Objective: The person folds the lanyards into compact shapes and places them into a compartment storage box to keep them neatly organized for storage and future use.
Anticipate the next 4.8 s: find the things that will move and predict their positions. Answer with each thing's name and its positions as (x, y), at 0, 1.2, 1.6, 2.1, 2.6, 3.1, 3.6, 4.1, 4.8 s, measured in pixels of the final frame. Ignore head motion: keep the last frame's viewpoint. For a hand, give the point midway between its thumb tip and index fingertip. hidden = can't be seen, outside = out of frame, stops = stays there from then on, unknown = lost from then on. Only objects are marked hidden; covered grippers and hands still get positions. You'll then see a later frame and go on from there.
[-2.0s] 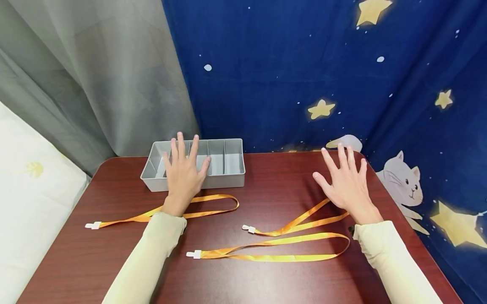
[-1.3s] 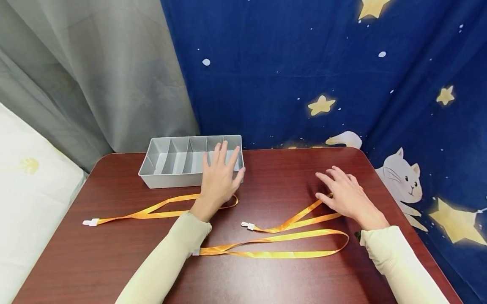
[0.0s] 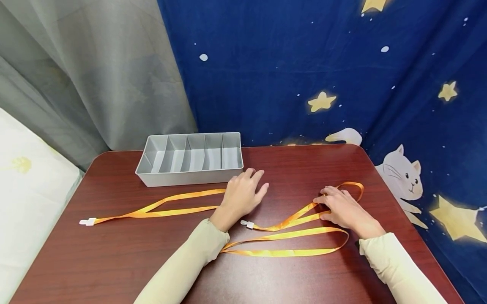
orange lanyard with white clip: (307, 210) (309, 209) (305, 207) (298, 194) (295, 187) (296, 180) (297, 181) (296, 186) (293, 181)
left hand: (261, 178) (279, 189) (278, 190) (284, 194) (284, 199) (285, 197) (286, 192) (290, 191) (286, 179)
right hand: (313, 210) (309, 209) (306, 207) (299, 195) (295, 189) (297, 180) (302, 169) (300, 162) (295, 160)

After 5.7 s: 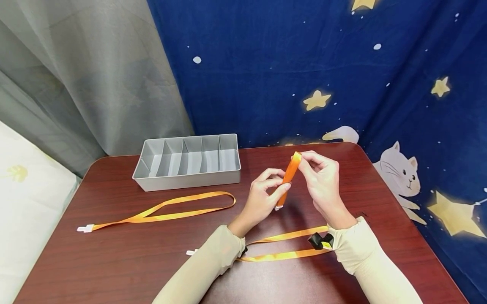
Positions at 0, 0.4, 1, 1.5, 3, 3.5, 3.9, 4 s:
orange lanyard with white clip: (288, 177) (290, 180) (291, 181) (281, 171) (268, 165) (274, 161) (280, 164) (280, 165)
left hand: (286, 186) (288, 188) (288, 194) (281, 180) (264, 153) (259, 155) stops
right hand: (291, 158) (294, 157) (299, 156) (291, 171) (277, 194) (290, 173) stops

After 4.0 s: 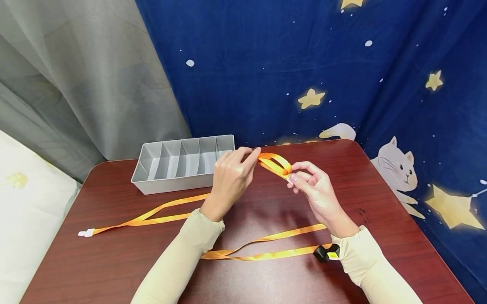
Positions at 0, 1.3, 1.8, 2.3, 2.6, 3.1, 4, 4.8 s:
orange lanyard with white clip: (274, 164) (271, 172) (271, 172) (269, 169) (271, 168) (270, 168) (267, 172) (267, 174)
right hand: (286, 174) (279, 187) (281, 181) (279, 179) (282, 177) (280, 179) (276, 185) (269, 185)

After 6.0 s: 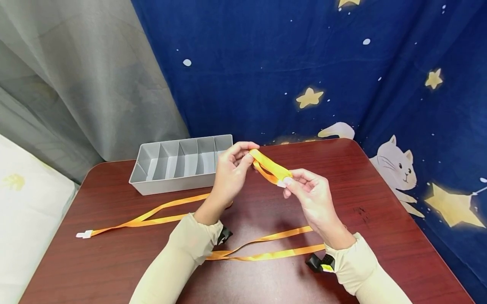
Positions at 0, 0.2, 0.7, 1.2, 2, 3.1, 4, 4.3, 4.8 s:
orange lanyard with white clip: (269, 167) (271, 168) (271, 172) (265, 171) (267, 177) (274, 191) (275, 191) (274, 188) (273, 185)
left hand: (253, 151) (255, 152) (254, 158) (247, 148) (245, 167) (264, 204) (266, 210) (268, 202) (270, 194)

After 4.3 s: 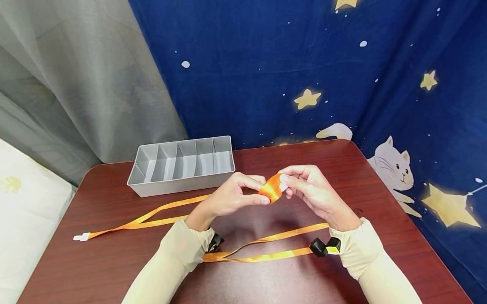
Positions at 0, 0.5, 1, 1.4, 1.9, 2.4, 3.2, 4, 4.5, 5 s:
orange lanyard with white clip: (272, 188) (272, 186) (272, 182) (272, 184) (270, 183) (272, 180) (265, 173) (265, 178) (267, 184) (266, 183)
left hand: (267, 202) (269, 195) (270, 188) (271, 191) (267, 190) (268, 188) (263, 180) (266, 186) (267, 192) (263, 188)
right hand: (275, 180) (273, 182) (267, 182) (267, 180) (266, 180) (267, 181) (268, 182) (260, 174) (262, 189) (265, 186)

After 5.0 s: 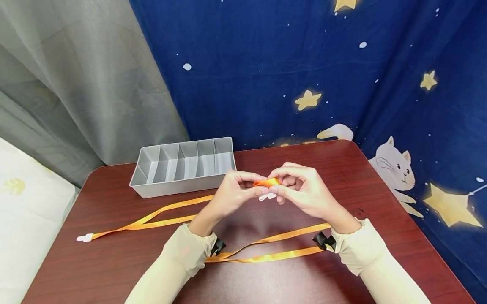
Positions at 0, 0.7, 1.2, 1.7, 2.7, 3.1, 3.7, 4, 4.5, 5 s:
orange lanyard with white clip: (267, 183) (268, 183) (270, 186) (273, 184) (268, 183) (257, 176) (227, 157) (216, 151) (208, 152) (203, 156)
left hand: (264, 188) (267, 184) (265, 188) (268, 187) (267, 192) (257, 184) (224, 161) (214, 154) (205, 155) (199, 158)
right hand: (266, 187) (270, 188) (272, 190) (272, 189) (265, 179) (257, 173) (250, 172) (234, 174) (227, 179) (226, 181)

